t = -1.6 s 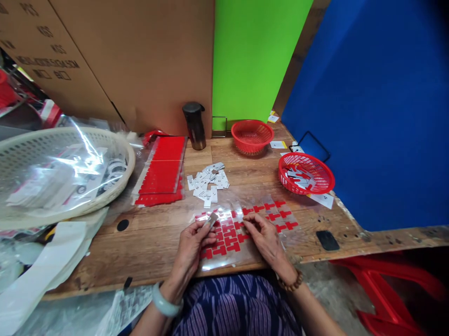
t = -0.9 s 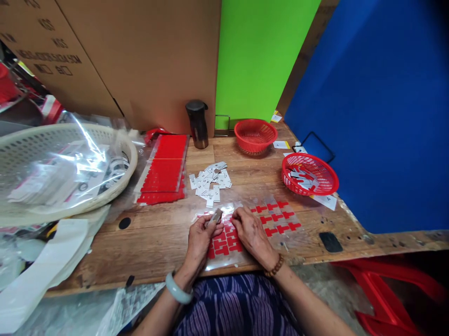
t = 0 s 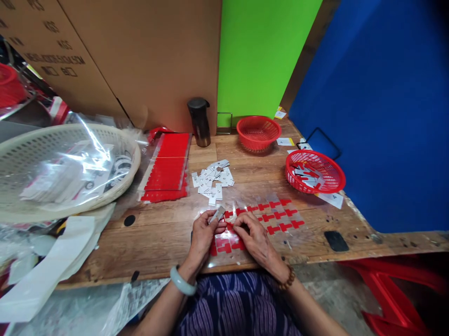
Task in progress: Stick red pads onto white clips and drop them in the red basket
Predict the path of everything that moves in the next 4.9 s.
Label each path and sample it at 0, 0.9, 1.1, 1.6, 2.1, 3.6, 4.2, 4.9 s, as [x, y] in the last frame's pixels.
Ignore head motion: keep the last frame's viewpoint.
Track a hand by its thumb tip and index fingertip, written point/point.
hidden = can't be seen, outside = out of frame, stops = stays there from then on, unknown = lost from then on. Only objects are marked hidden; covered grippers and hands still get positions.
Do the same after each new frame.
white clip: [218, 215] [228, 232] [229, 233] [229, 232] [229, 232] [224, 231] stops
red adhesive pad: [230, 227] [235, 235] [236, 235] [235, 235] [235, 234] [233, 232] stops
left hand: [222, 216]/[219, 212] [237, 241]/[232, 226] [238, 242]/[233, 227] [238, 242]/[234, 227] [239, 237]/[234, 227] [234, 236]/[229, 226] [227, 235]/[226, 226] [233, 235]/[228, 225]
right hand: [238, 226]/[238, 231] [243, 233]/[245, 236] [244, 232]/[244, 235] [245, 232]/[243, 235] [243, 232]/[242, 235] [241, 228]/[239, 231] [238, 225]/[241, 214] [235, 232]/[235, 229]

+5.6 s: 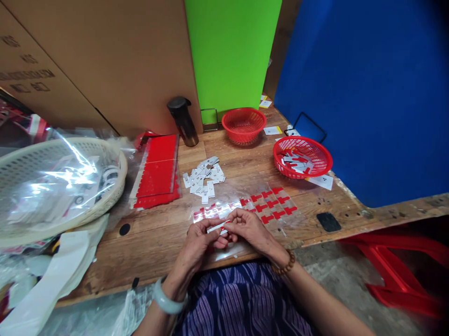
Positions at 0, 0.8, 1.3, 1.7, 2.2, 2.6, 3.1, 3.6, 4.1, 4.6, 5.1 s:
white clip: hidden hidden hidden [209, 190] [206, 196] [219, 218] [226, 228] [216, 218] [222, 222] stops
left hand: [228, 230]/[224, 223] [220, 221]/[217, 216] [218, 221]/[217, 217] [221, 221]/[218, 217] [208, 211]/[211, 212] [217, 218]/[216, 218] [226, 227]/[223, 228] [214, 220]/[213, 218] [223, 224]/[219, 220] stops
right hand: [224, 224]/[228, 225] [220, 184]/[219, 183] [207, 189]/[207, 188] [215, 188]/[214, 188] [218, 191]/[214, 194] [228, 216]/[221, 216] [233, 229]/[225, 225] [251, 219]/[247, 220] [241, 236]/[238, 239] [242, 238]/[235, 239] [241, 244]/[243, 249]

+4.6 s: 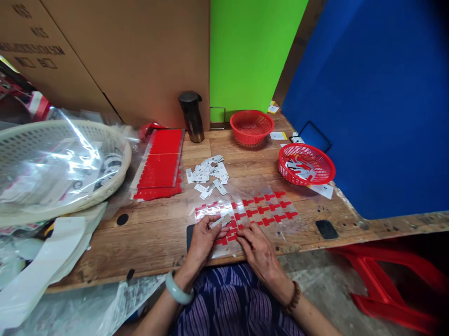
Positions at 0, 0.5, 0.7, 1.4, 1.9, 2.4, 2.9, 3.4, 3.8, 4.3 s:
red adhesive pad: hidden [234, 241] [239, 242] [231, 228] [230, 228] [229, 228] [230, 228] [230, 227] [229, 227] [228, 224]
left hand: [225, 224]/[220, 217] [225, 224]/[220, 217] [224, 225]/[219, 218] [231, 235]/[226, 222] [233, 235]/[227, 222] [233, 229]/[225, 223] [233, 230]/[225, 223] [232, 230]/[226, 223] [232, 231]/[225, 224] [225, 230]/[221, 222]
right hand: [242, 238]/[236, 238] [242, 243]/[243, 249] [245, 239]/[247, 241] [238, 227]/[239, 229] [238, 228]/[239, 229] [236, 228]/[236, 230] [240, 226]/[238, 229] [240, 225]/[236, 228] [239, 225]/[235, 227] [243, 214]/[237, 216]

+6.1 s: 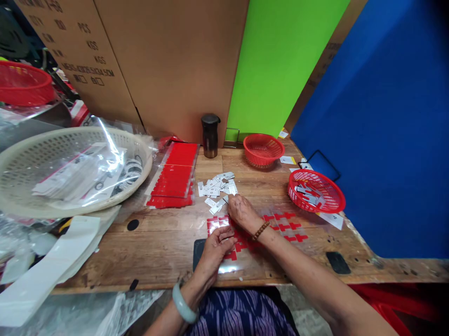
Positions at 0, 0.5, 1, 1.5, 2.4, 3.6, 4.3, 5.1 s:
white clip: [227, 199] [232, 211] [234, 233] [237, 240] [228, 229] [226, 229] [232, 245] [234, 246]
left hand: [237, 238]/[231, 229] [232, 225]/[228, 221] [240, 235]/[239, 237] [241, 243]/[240, 242] [234, 230]/[229, 228] [228, 235]/[226, 227] [238, 255]/[235, 239] [241, 256]/[238, 240]
right hand: [233, 206]/[229, 206] [238, 210]/[236, 200] [243, 226]/[235, 221] [246, 230]/[239, 226] [248, 238]/[245, 240] [249, 246]/[250, 251] stops

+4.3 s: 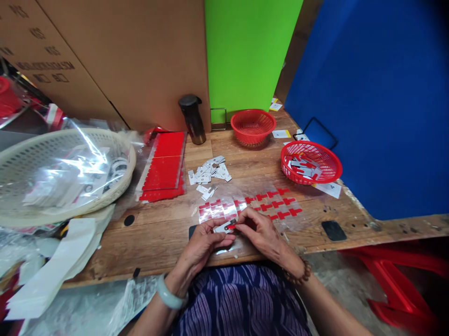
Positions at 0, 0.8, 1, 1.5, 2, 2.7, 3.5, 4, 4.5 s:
right hand: [239, 224]/[241, 227] [239, 226]/[239, 229] [239, 226]/[239, 229] [238, 226]/[238, 229] [236, 228]/[236, 231] [238, 224]/[236, 227] [239, 225]/[236, 227] [244, 214]/[240, 217] [231, 222]/[233, 230]

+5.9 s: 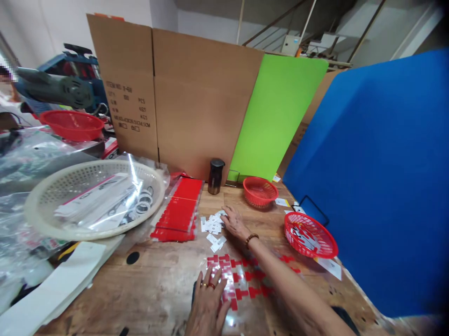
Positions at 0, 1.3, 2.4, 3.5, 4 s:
white clip: hidden [204, 223] [230, 287] [208, 253] [210, 253]
left hand: [222, 299]/[228, 281] [221, 301]/[228, 280] [234, 287]/[230, 285] [214, 252]/[210, 250] [214, 253]/[211, 250]
right hand: [223, 217]/[221, 211] [200, 218]/[201, 215] [238, 290]/[235, 279] [231, 256]/[228, 259] [230, 259]/[226, 257]

